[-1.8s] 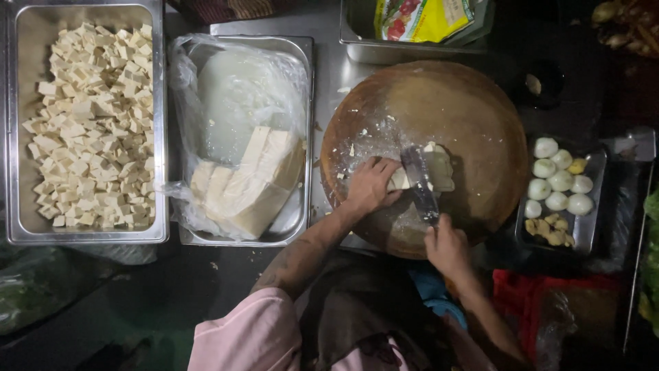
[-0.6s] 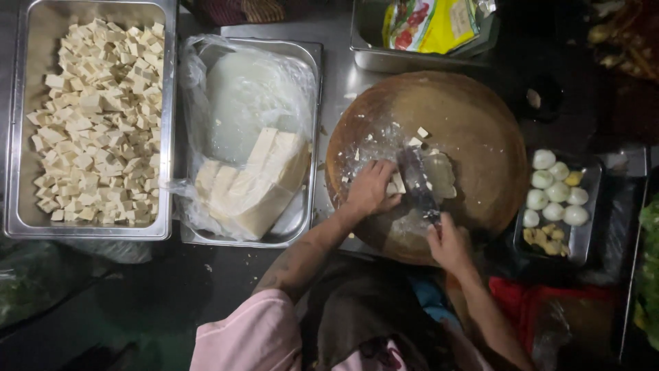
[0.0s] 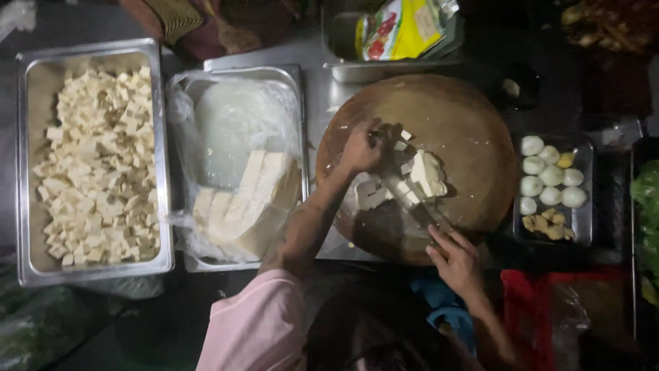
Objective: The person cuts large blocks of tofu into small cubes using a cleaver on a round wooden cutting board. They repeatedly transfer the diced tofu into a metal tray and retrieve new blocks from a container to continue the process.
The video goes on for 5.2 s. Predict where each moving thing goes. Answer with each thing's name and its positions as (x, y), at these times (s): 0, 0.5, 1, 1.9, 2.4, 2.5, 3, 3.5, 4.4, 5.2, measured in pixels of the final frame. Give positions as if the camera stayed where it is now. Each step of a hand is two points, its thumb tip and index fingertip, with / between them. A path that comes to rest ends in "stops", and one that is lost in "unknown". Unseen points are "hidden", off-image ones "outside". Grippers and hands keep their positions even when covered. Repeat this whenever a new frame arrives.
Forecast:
cleaver with wooden handle: (414, 205) (422, 223) (442, 225) (467, 238) (410, 235) (406, 234) (366, 234) (379, 228) (148, 159) (409, 232)
bunch of diced tofu: (377, 194) (377, 194) (377, 194) (377, 194) (395, 198) (395, 196) (373, 200) (388, 191) (112, 121) hidden
irregular tofu chunk: (428, 173) (428, 173) (428, 173) (443, 166) (433, 166) stops
left hand: (383, 140)/(381, 121) (405, 188)/(413, 152) (415, 165)/(417, 141) (439, 179)/(438, 136) (385, 226)/(411, 177) (379, 223)/(404, 182) (378, 211)/(384, 184) (371, 193)/(368, 170) (79, 118)/(48, 120) (373, 186)/(377, 143)
right hand: (430, 247)/(429, 226) (446, 262)/(440, 241) (468, 283)/(464, 262) (458, 265)/(455, 268) (403, 273)/(409, 262) (396, 269)/(400, 267) (356, 251)/(360, 255) (364, 252)/(367, 252) (173, 181)/(177, 179) (403, 270)/(404, 268)

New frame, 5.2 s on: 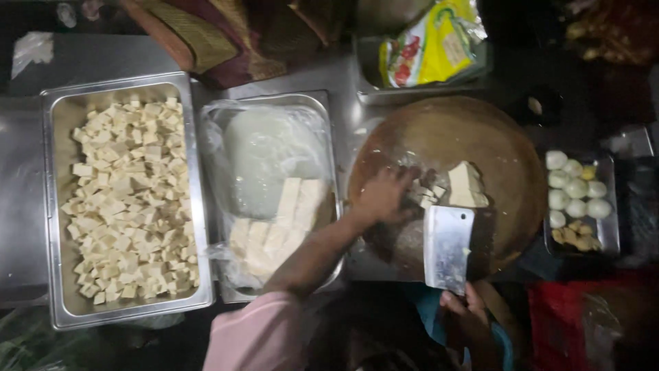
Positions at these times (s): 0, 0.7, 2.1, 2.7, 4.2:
cleaver with wooden handle: (448, 255) (428, 256) (396, 220) (490, 215) (463, 218)
small bunch of tofu cubes: (428, 194) (396, 221) hidden hidden hidden
irregular tofu chunk: (466, 185) (466, 185) (466, 185) (468, 188) (439, 213)
left hand: (416, 213)/(417, 170) (400, 242)/(406, 206) (205, 215)/(192, 213) (470, 187)/(455, 156) (438, 216)/(424, 193)
right hand: (446, 293)/(445, 291) (425, 289)/(424, 283) (411, 260)/(413, 249) (487, 242)/(488, 238) (487, 252)/(489, 253)

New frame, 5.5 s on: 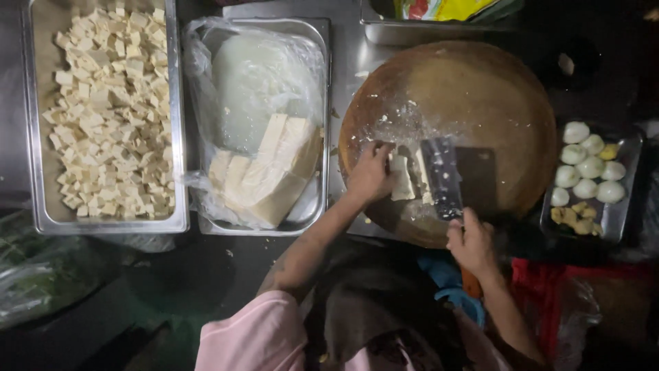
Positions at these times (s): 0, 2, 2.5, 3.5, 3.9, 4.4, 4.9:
cleaver with wooden handle: (444, 185) hidden (475, 165) (464, 203) (467, 213) (468, 210) (454, 192)
irregular tofu chunk: (410, 175) (577, 220) (416, 174) (419, 181) (443, 176) (428, 176) (438, 166)
left hand: (396, 174)/(393, 147) (571, 181)/(598, 181) (383, 189)/(364, 160) (384, 184)/(446, 170) (417, 184)/(474, 154) (407, 199)/(445, 163) (436, 194)/(432, 144)
right hand: (456, 223)/(456, 231) (585, 236)/(592, 227) (473, 204)/(480, 193) (453, 241)/(464, 228) (448, 245)/(448, 241) (448, 243)/(454, 237) (440, 226)/(450, 220)

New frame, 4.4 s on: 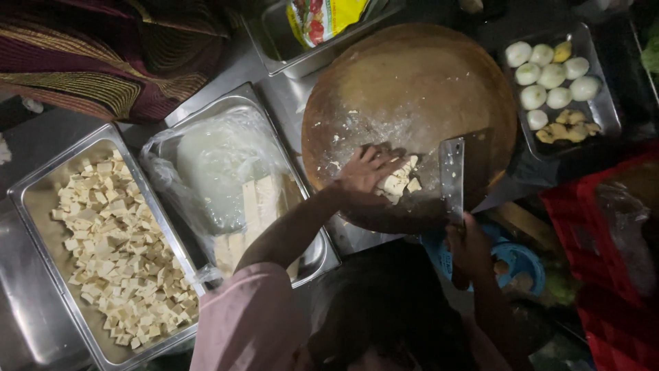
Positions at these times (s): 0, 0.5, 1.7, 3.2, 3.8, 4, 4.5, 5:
cleaver with wooden handle: (453, 188) (434, 175) (415, 147) (408, 161) (405, 157) (442, 151) (469, 136) (430, 166)
irregular tofu chunk: (399, 178) (403, 164) (384, 173) (381, 166) (381, 155) (386, 156) (403, 166) (411, 157)
left hand: (392, 207)/(407, 161) (414, 191)/(387, 149) (385, 203)/(375, 172) (378, 178)/(370, 166) (443, 203)/(427, 158) (416, 200)/(391, 155) (412, 191)/(388, 142) (435, 179)/(417, 138)
right hand: (450, 226)/(454, 216) (438, 212)/(445, 201) (422, 195)/(429, 192) (417, 200)/(419, 195) (470, 165)/(446, 150) (482, 153)/(462, 135) (484, 168)/(486, 158) (445, 200)/(453, 175)

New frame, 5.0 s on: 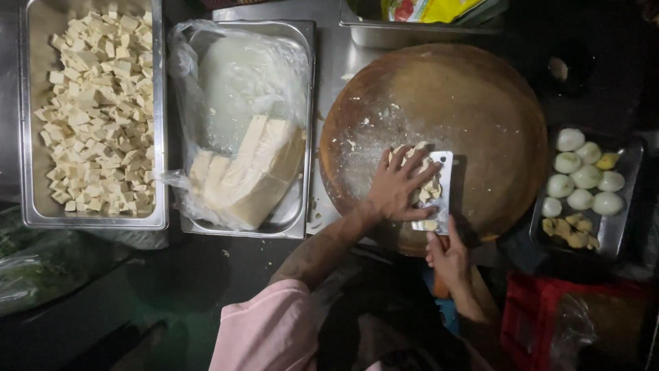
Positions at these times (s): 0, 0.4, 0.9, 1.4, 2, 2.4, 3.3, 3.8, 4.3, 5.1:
cleaver with wooden handle: (435, 198) (418, 192) (323, 164) (117, 169) (93, 140) (256, 118) (414, 185) (412, 190) (412, 183) (475, 210)
irregular tofu chunk: (424, 180) (411, 170) (286, 136) (77, 163) hidden hidden hidden hidden hidden hidden
rectangular tofu block: (252, 139) (252, 139) (252, 139) (252, 139) (252, 139) (252, 139) (254, 141) (259, 135) (216, 111) (416, 178)
left hand: (437, 211)/(442, 164) (425, 192)/(421, 161) (286, 153)/(261, 125) (84, 156)/(48, 146) (99, 178)/(72, 149) (162, 165)/(151, 152) (256, 158)/(252, 141) (262, 149)/(257, 144) (202, 110)/(199, 99) (414, 178)/(393, 163)
right hand: (431, 235)/(450, 218) (410, 230)/(431, 212) (327, 200)/(343, 171) (146, 193)/(145, 167) (125, 173)/(120, 145) (268, 168)/(275, 155) (402, 221)/(413, 223) (399, 224)/(405, 227) (400, 221)/(408, 220) (467, 247)/(473, 247)

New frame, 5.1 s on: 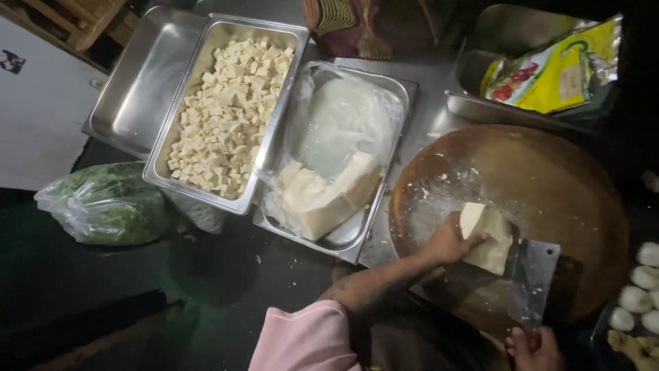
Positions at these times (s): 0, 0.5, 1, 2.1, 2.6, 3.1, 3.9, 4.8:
cleaver with wooden handle: (534, 291) hidden hidden (488, 263) (484, 244) (482, 259) (487, 243) (471, 251)
rectangular tofu block: (486, 237) (476, 233) (473, 221) (466, 217) (460, 218) (457, 217) (454, 216) (452, 220)
left hand: (485, 236)/(463, 218) (463, 240)/(447, 205) (474, 226)/(478, 206) (468, 214)/(472, 202) (460, 215)/(468, 204) (458, 212)/(464, 200) stops

